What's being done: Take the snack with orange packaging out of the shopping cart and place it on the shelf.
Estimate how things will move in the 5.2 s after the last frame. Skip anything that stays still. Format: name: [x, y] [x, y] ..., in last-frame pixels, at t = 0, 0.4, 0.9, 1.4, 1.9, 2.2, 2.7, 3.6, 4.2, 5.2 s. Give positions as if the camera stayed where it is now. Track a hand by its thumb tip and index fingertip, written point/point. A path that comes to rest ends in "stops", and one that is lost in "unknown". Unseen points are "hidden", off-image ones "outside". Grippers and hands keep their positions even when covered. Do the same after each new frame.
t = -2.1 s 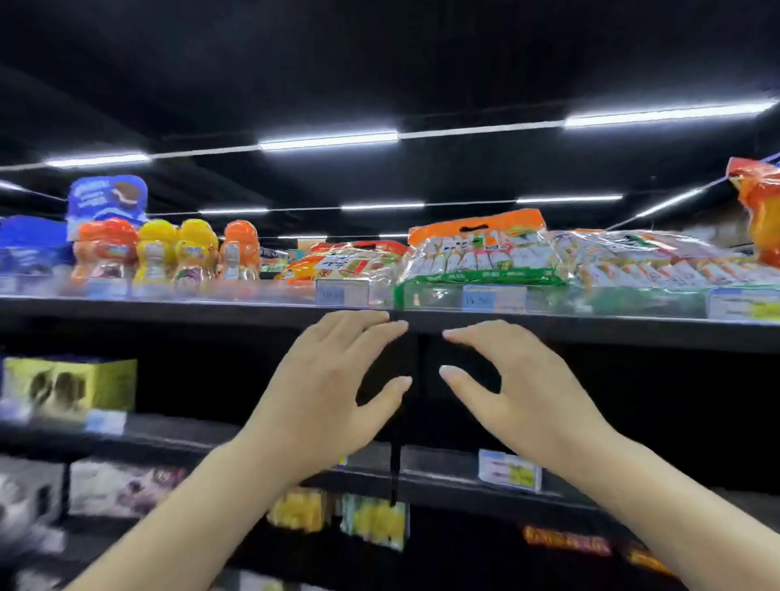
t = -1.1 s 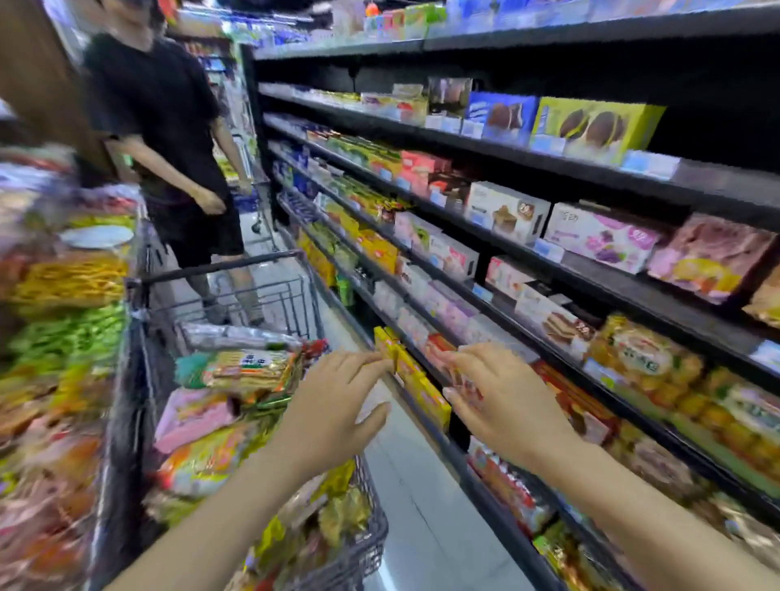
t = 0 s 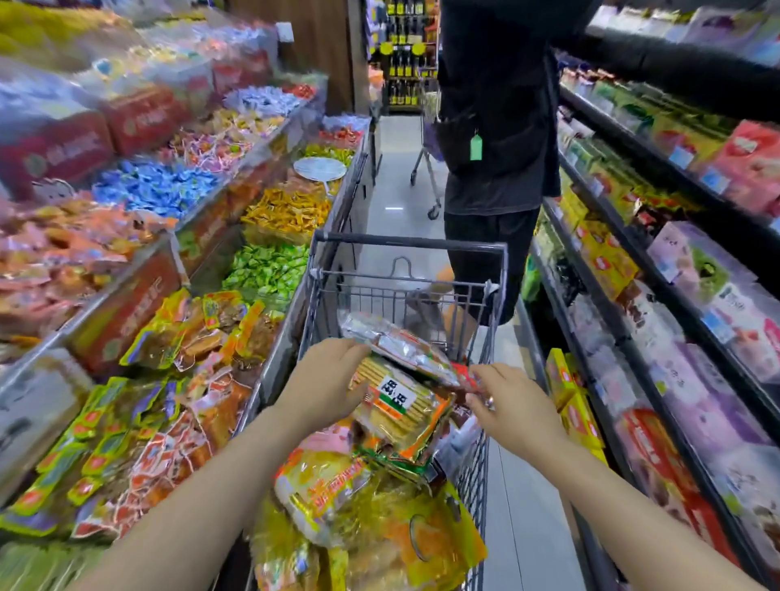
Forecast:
large orange and white snow cracker bag: [408, 350] [395, 336] [394, 336] [386, 342] [381, 411] [395, 418] [377, 423] [389, 415] outside hidden
left hand: [365, 389]/[364, 356] [346, 355]/[360, 329] [332, 349]/[350, 327] [313, 384]/[329, 344] [317, 525]/[333, 461] [364, 542]/[360, 489] [336, 441]/[326, 395] [343, 411]/[336, 379] [744, 511]/[689, 380] unknown
right hand: [466, 389]/[466, 363] [430, 364]/[436, 339] [436, 368]/[433, 341] [451, 380]/[436, 347] [465, 465]/[458, 423] [446, 490]/[459, 503] [413, 476]/[432, 483] [413, 465]/[428, 465] unknown

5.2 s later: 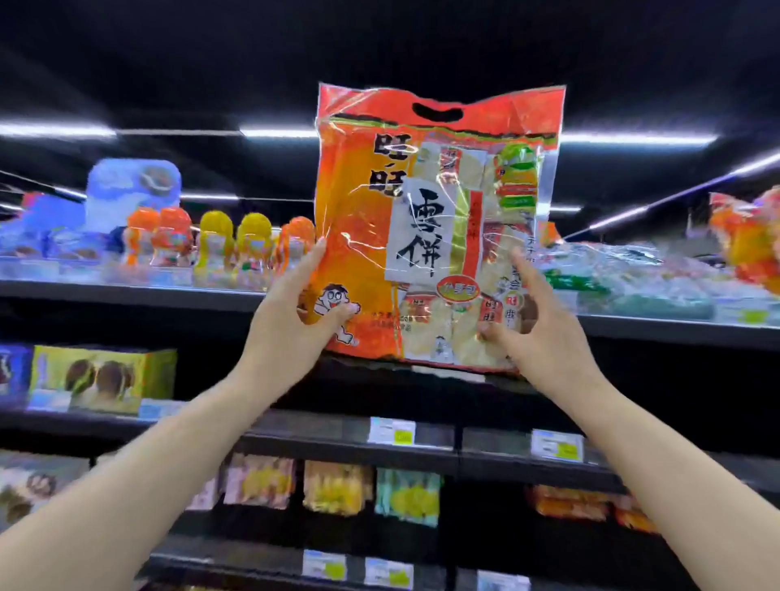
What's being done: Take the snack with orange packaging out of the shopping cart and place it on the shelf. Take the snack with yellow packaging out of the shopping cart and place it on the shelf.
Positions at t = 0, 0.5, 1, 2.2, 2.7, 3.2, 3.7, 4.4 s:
large orange and white snow cracker bag: [433, 229] [413, 155] [381, 211] [379, 255] [379, 255] hidden hidden hidden
left hand: [354, 306]/[321, 236] [350, 215]/[323, 162] [336, 250]/[317, 204] [324, 281]/[321, 256] [218, 518]/[217, 474] outside unknown
right hand: [478, 323]/[508, 246] [440, 235]/[468, 165] [409, 264]/[425, 211] [408, 285]/[409, 266] [301, 512]/[295, 477] outside unknown

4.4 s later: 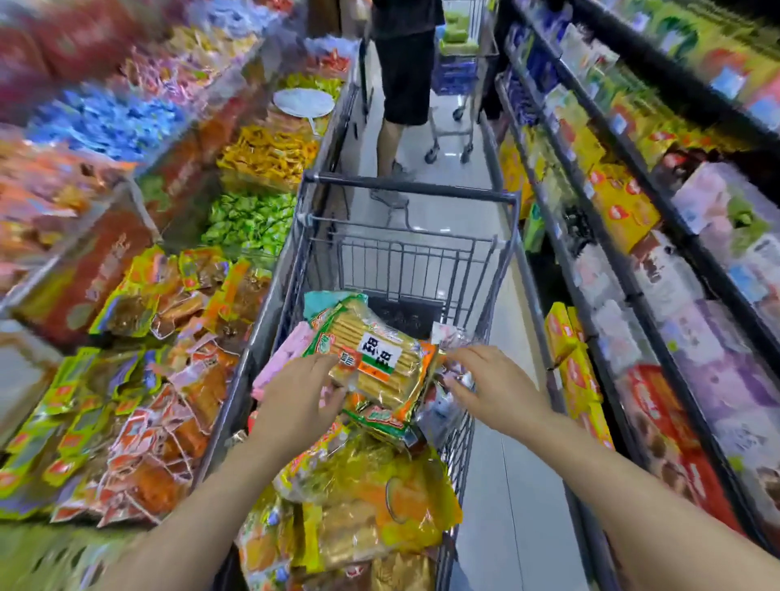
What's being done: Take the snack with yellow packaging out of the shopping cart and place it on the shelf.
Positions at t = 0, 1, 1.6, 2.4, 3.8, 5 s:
small yellow rice cracker pack: [372, 357] [377, 360] [369, 395] outside hidden hidden
left hand: [343, 392]/[335, 367] [350, 392]/[340, 356] [347, 390]/[348, 356] outside unknown
right hand: [446, 374]/[444, 349] [405, 366]/[404, 331] [423, 382]/[447, 317] outside unknown

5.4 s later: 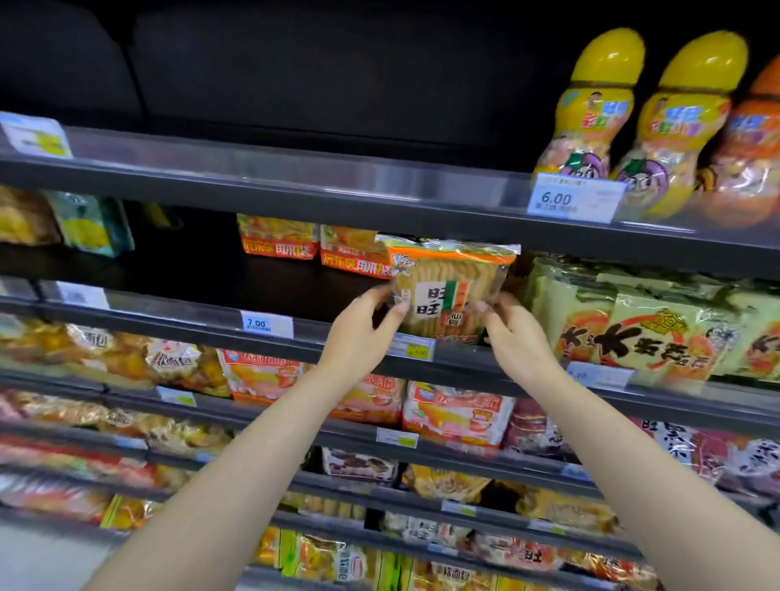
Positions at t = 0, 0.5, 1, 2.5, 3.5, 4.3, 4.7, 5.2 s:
small yellow rice cracker pack: [445, 290] [443, 282] [446, 284] [441, 271] [461, 275] hidden hidden hidden
left hand: [404, 303]/[398, 286] [412, 305]/[397, 277] [407, 323]/[420, 299] [410, 299]/[426, 303] [362, 388]/[359, 353] outside unknown
right hand: [479, 300]/[474, 295] [484, 304]/[489, 286] [476, 327]/[472, 313] [438, 308]/[448, 306] [427, 358]/[413, 325] outside outside outside

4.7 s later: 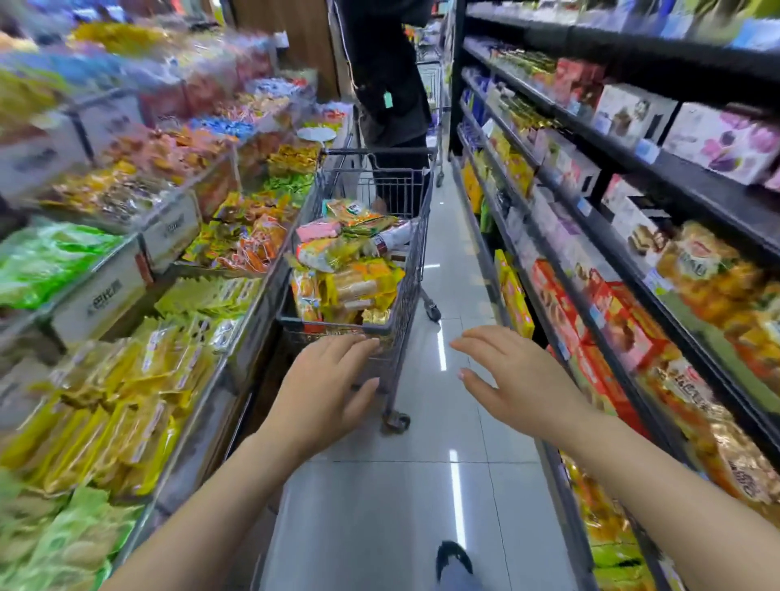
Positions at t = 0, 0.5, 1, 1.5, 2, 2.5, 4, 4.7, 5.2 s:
small yellow rice cracker pack: [351, 212] [351, 212] [351, 212] [351, 212] [352, 211] [352, 210] [460, 171] [562, 163] [618, 234]
left hand: [374, 381]/[372, 346] [375, 258]/[367, 240] [346, 222]/[342, 205] [339, 211]/[335, 205] [350, 226]/[344, 220] [349, 225]/[343, 221] [449, 166]/[438, 167] [542, 164]/[549, 144] [594, 238]/[627, 213]
right hand: [463, 368]/[455, 345] [437, 241]/[431, 228] [395, 202]/[391, 195] [382, 199]/[379, 196] [368, 209]/[363, 201] [372, 210]/[363, 200] [482, 162]/[510, 135] [570, 178]/[600, 137] [621, 266]/[659, 228]

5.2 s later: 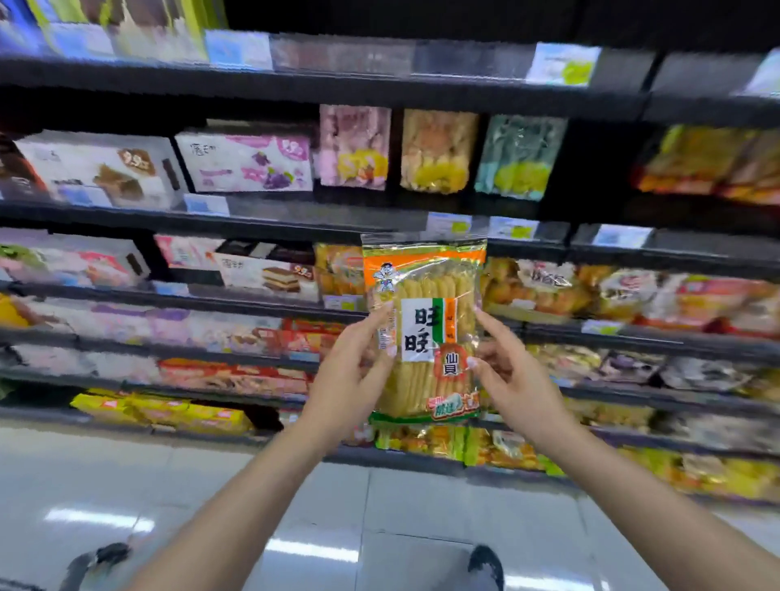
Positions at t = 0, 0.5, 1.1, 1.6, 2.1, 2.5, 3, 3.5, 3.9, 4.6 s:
small yellow rice cracker pack: [424, 331] outside outside outside outside outside outside outside outside outside
left hand: [391, 351]/[393, 302] [675, 429]/[677, 336] outside outside outside outside outside outside outside outside
right hand: [469, 357]/[471, 303] [765, 485]/outside outside outside outside outside outside outside outside outside

